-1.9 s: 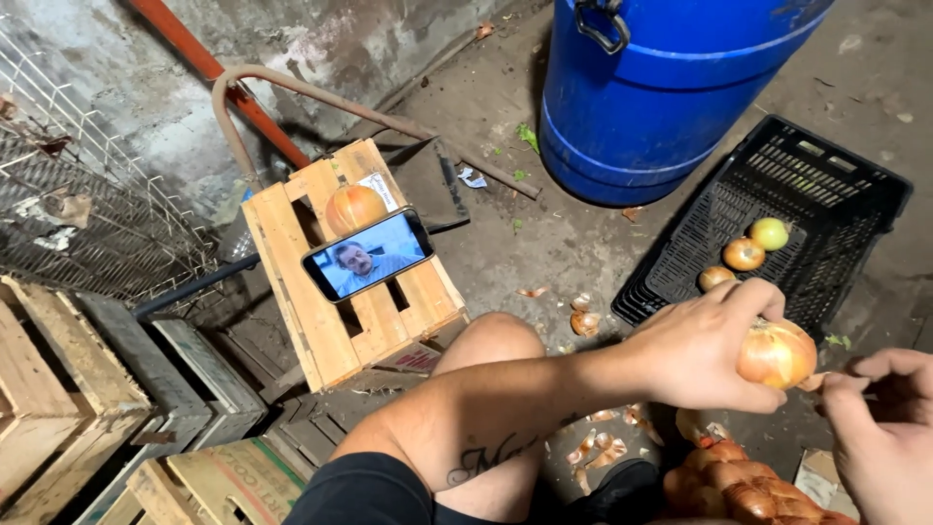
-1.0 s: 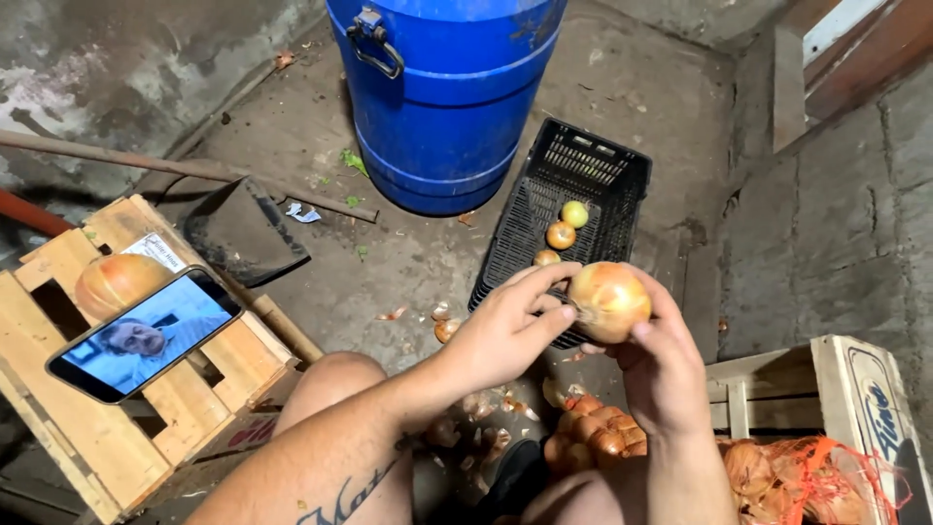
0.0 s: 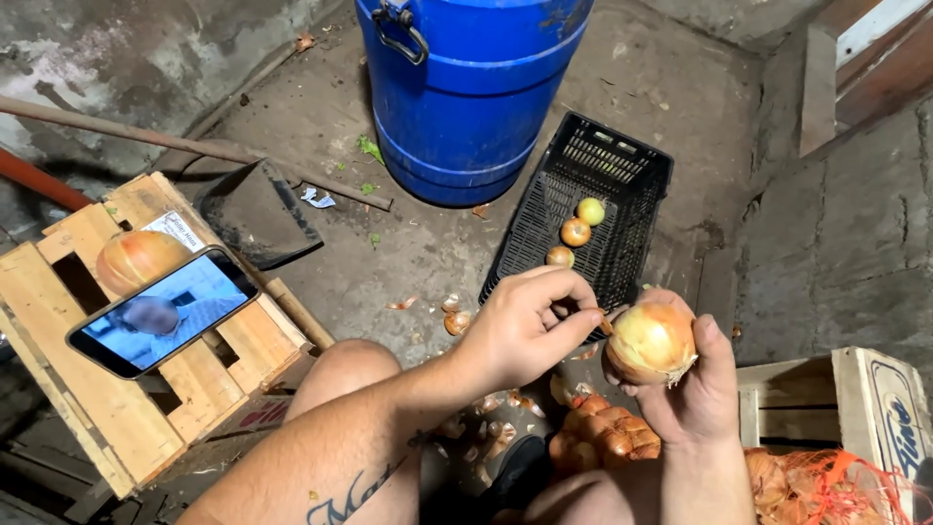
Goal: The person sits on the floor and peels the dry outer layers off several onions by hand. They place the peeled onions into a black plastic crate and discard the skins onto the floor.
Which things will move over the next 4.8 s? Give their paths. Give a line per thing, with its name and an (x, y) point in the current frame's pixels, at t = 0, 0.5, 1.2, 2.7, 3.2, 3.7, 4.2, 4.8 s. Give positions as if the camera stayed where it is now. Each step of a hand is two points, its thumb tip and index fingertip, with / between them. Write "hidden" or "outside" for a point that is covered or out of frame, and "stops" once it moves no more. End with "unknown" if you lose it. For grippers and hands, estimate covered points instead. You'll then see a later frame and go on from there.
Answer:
large yellow onion: (650, 343) (669, 343) (614, 323) (613, 324) (629, 314) (619, 322) (617, 321) (642, 313)
left hand: (593, 313)/(589, 315) (562, 292)/(562, 302) (600, 373)/(610, 276) (594, 373)/(592, 318) (604, 362)/(600, 316) (591, 365)/(612, 320) (584, 366)/(582, 354) (577, 377)/(567, 366)
right hand: (706, 320)/(641, 302) (727, 330)/(664, 303) (609, 365)/(642, 288) (607, 357)/(626, 283) (621, 343)/(645, 273) (637, 326)/(633, 273) (621, 329)/(624, 281) (694, 305)/(665, 281)

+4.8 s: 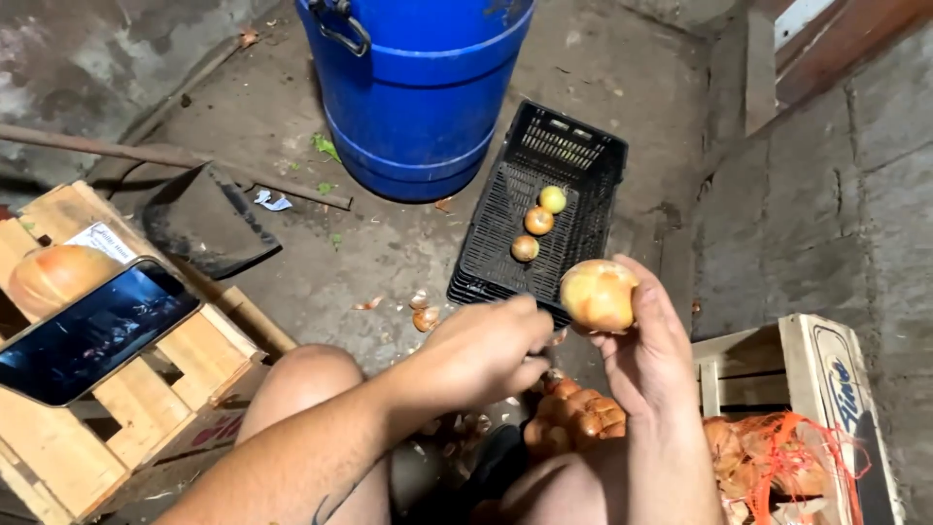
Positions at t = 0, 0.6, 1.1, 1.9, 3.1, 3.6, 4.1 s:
large yellow onion: (599, 296) (570, 313) (583, 292) (587, 295) (556, 295) (553, 299) (560, 303)
left hand: (539, 365)/(528, 354) (560, 348)/(567, 318) (561, 329)/(564, 329) (566, 325)/(564, 316) (531, 309)/(532, 265) (527, 320)/(538, 253) (525, 325)/(539, 264)
right hand: (647, 284)/(620, 262) (605, 293)/(570, 279) (618, 282)/(575, 267) (627, 282)/(578, 266) (536, 343)/(602, 255) (539, 339)/(580, 269) (542, 350)/(575, 273)

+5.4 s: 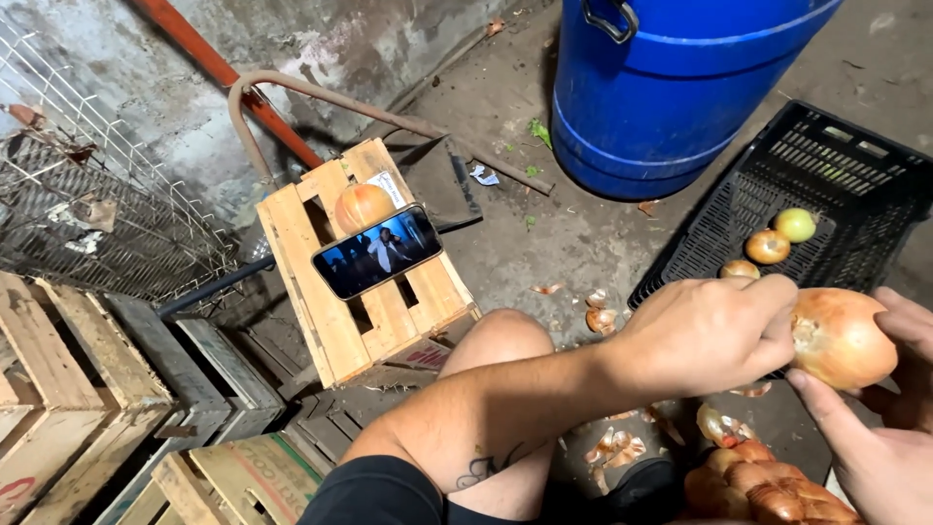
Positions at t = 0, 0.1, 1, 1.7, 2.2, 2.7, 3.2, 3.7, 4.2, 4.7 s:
large yellow onion: (840, 338) (839, 341) outside (908, 357) (884, 352) (850, 354) (870, 348) (852, 346) (863, 346) (878, 345)
left hand: (778, 322)/(766, 313) (773, 327)/(765, 314) (701, 506)/(769, 472) unknown
right hand: (794, 382)/(878, 321) (792, 382)/(875, 322) outside outside (867, 389)/(929, 310) (813, 387)/(886, 315) (832, 384)/(907, 322) (820, 377)/(891, 314) (854, 381)/(909, 318) (895, 386)/(915, 319)

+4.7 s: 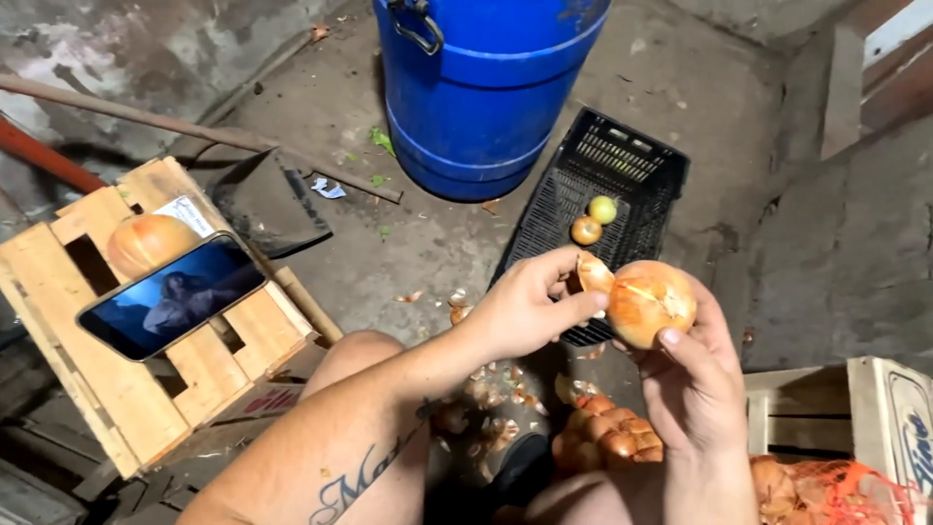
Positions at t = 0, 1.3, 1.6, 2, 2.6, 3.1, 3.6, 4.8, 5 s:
large yellow onion: (650, 303) (634, 299) (634, 302) (636, 309) (626, 321) (622, 317) (626, 320) (644, 310) (643, 310)
left hand: (604, 300)/(603, 289) (598, 310)/(615, 250) (585, 306)/(617, 253) (610, 303)/(626, 258) (586, 310)/(618, 288) (585, 301)/(583, 302) (577, 293)/(573, 301) (605, 302)/(610, 268) (600, 306)/(608, 271)
right hand: (663, 334)/(671, 277) (662, 323)/(649, 275) (662, 326)/(651, 274) (634, 338)/(666, 274) (631, 341)/(642, 290) (633, 335)/(640, 289) (641, 336)/(648, 288) (657, 334)/(675, 286) (648, 332)/(669, 289)

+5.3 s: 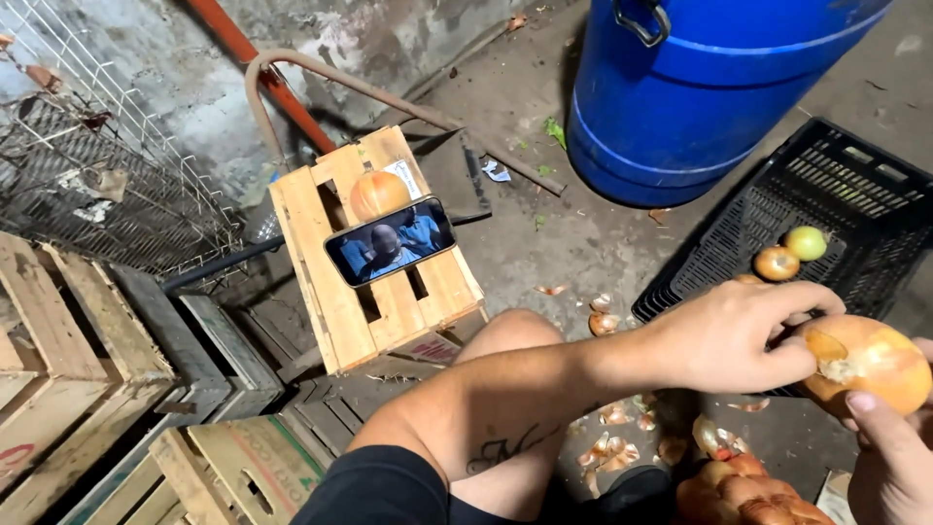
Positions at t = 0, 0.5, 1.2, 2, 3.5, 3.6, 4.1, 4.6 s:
large yellow onion: (863, 366) (858, 363) (877, 371) (869, 366) (869, 373) (890, 380) (878, 373) (865, 370)
left hand: (808, 351)/(837, 324) (780, 346)/(769, 341) (770, 338)/(751, 338) (847, 353)/(837, 323) (773, 308)/(760, 311) (763, 299)/(751, 302) (842, 363)/(844, 338) (802, 352)/(824, 333)
right hand: (860, 395)/(904, 351) (835, 388)/(903, 344) outside/(922, 352) (902, 394)/(928, 346) (919, 406)/(928, 354) outside (925, 401)/(932, 353) (906, 402)/(923, 354)

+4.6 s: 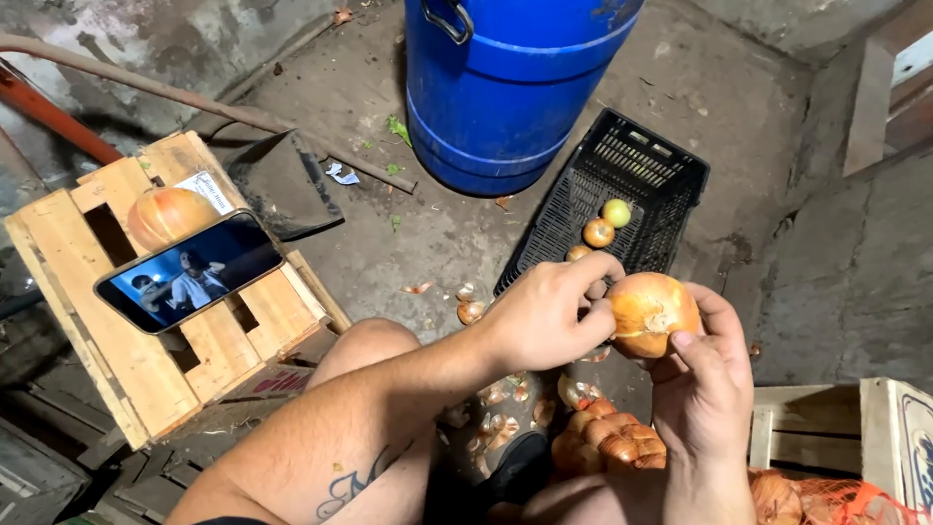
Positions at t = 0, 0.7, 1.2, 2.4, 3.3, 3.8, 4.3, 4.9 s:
large yellow onion: (650, 314) (683, 318) (669, 325) (653, 318) (640, 323) (637, 321) (651, 317) (646, 321)
left hand: (602, 309)/(616, 290) (593, 298)/(610, 271) (580, 317)/(608, 299) (629, 328)/(631, 287) (613, 313)/(641, 296) (615, 346)/(612, 318) (608, 314)/(592, 313) (569, 282)/(568, 281)
right hand: (677, 333)/(684, 292) (720, 320)/(679, 293) (670, 338)/(690, 297) (625, 349)/(670, 280) (619, 357)/(660, 281) (614, 356)/(656, 283) (613, 342)/(670, 285) (622, 360)/(682, 292)

